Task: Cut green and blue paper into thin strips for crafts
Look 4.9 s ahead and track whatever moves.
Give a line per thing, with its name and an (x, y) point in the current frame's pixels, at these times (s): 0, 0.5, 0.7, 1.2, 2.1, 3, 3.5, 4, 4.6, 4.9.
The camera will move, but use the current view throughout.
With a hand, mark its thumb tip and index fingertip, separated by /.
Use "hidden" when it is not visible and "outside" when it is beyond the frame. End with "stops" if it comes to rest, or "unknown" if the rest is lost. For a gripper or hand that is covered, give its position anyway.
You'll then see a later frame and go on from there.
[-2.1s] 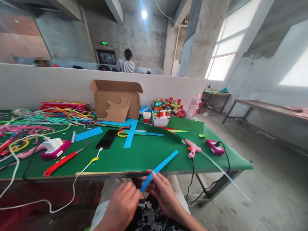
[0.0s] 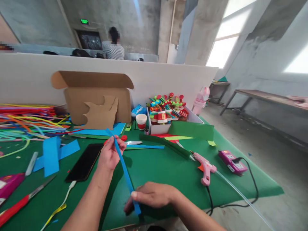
long blue paper strip: (124, 168) (122, 175) (122, 170) (117, 174) (124, 176) (131, 176) (135, 176) (139, 171) (132, 171) (133, 173)
thin green paper strip: hidden hidden (157, 144) (157, 140) (156, 156) (152, 157) (151, 159) (152, 162) stops
left hand: (115, 133)/(116, 137) (123, 136)/(125, 143) (120, 135)/(123, 139) (129, 137)/(127, 141) (138, 142)/(138, 147) (138, 143)/(133, 149) (135, 140)/(132, 145) (130, 138)/(130, 142) (133, 139)/(132, 142) (133, 139)/(131, 143)
right hand: (131, 191)/(130, 211) (130, 147)/(128, 147) (134, 141)/(130, 142) (138, 140)/(141, 144) (136, 139)/(139, 142) (136, 138)/(140, 140) (130, 146)/(137, 147) (128, 150)/(135, 153) (129, 147)/(136, 152) (129, 147)/(135, 152)

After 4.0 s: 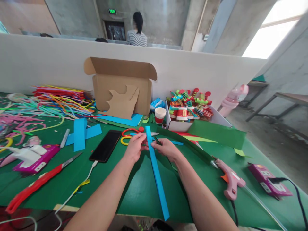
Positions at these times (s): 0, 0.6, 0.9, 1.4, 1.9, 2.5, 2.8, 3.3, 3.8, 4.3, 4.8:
long blue paper strip: (155, 168) (150, 167) (150, 169) (140, 168) (144, 169) (142, 165) (146, 169) (151, 161) (160, 145) stops
thin green paper strip: (170, 162) (170, 161) (171, 162) (174, 161) hidden hidden hidden (179, 155) stops
left hand: (150, 132)/(149, 137) (153, 133)/(151, 137) (153, 134)/(150, 137) (152, 137)/(149, 138) (155, 143)/(152, 141) (156, 141)/(152, 140) (158, 137)/(157, 142) (166, 149)/(159, 150) stops
right hand: (147, 144)/(153, 148) (148, 141)/(154, 148) (149, 141)/(154, 147) (156, 134)/(156, 143) (159, 139)/(160, 138) (158, 132)/(158, 137) (156, 134)/(159, 140) (163, 130)/(166, 136) (172, 125)/(175, 128) (174, 124)/(177, 128) (174, 124)/(178, 128)

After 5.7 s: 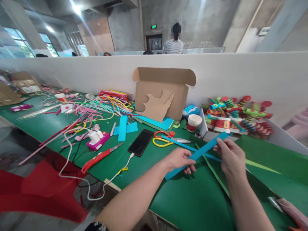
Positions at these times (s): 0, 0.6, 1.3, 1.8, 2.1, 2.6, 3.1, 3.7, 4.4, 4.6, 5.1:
long blue paper strip: (197, 155) (197, 155) (199, 155) (206, 154) (199, 163) (181, 184) (191, 194) (192, 204) (193, 203) (194, 206) (188, 202)
left hand: (199, 163)/(192, 163) (202, 163)/(192, 163) (201, 165)/(191, 163) (190, 157)/(183, 156) (171, 150)/(166, 152) (150, 170)/(145, 176) (154, 180)/(154, 185) (154, 179)/(151, 187) (152, 176)/(150, 183) (157, 185)/(162, 178) (168, 211)/(175, 198)
right hand: (215, 137)/(217, 142) (215, 137)/(217, 142) (218, 136)/(221, 142) (245, 147)/(243, 155) (252, 181)/(247, 184) (232, 222)/(225, 222) (193, 205)/(190, 189) (185, 203)/(183, 195) (186, 203)/(186, 198) (184, 202)/(184, 197) outside/(199, 208)

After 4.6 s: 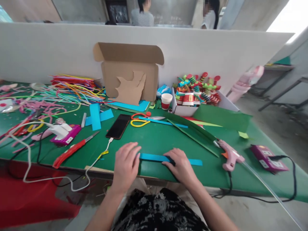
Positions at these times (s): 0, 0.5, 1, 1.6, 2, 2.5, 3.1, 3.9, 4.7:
long blue paper strip: (168, 159) (164, 159) (162, 158) (183, 175) (183, 177) (183, 176) (171, 176) (178, 170) (178, 170)
left hand: (138, 153)/(142, 147) (150, 169)/(155, 159) (130, 161)/(139, 160) (133, 179)/(134, 179) (74, 151)/(81, 148) (73, 140)/(80, 137) (32, 154)/(40, 156) (151, 155)/(150, 158) (147, 121)/(145, 115)
right hand: (162, 160)/(162, 157) (170, 184)/(172, 160) (187, 186)/(177, 175) (171, 193)/(165, 189) (173, 209)/(170, 207) (164, 199)/(162, 198) (158, 216)/(159, 208) (193, 170)/(191, 173) (182, 153)/(181, 160)

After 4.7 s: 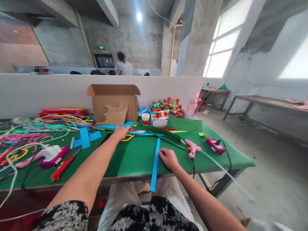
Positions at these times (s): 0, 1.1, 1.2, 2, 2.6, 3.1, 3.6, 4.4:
long blue paper strip: (156, 162) (154, 161) (153, 159) (149, 162) (147, 163) stops
scissors with red and yellow handles: (131, 133) (115, 201) (110, 224) (124, 221) (126, 219) stops
right hand: (158, 151)/(159, 156) (153, 181)/(154, 193) (144, 181)/(147, 190) (137, 187)/(141, 190) (136, 189)/(139, 191) (137, 188)/(139, 191) (137, 188)/(140, 191) (138, 184)/(141, 189)

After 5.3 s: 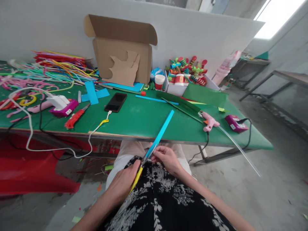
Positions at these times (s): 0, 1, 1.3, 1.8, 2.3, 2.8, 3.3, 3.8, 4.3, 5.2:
right hand: (151, 150)/(153, 154) (155, 144)/(155, 148) (153, 147)/(154, 151) (153, 148)/(154, 152) (155, 144)/(156, 148) stops

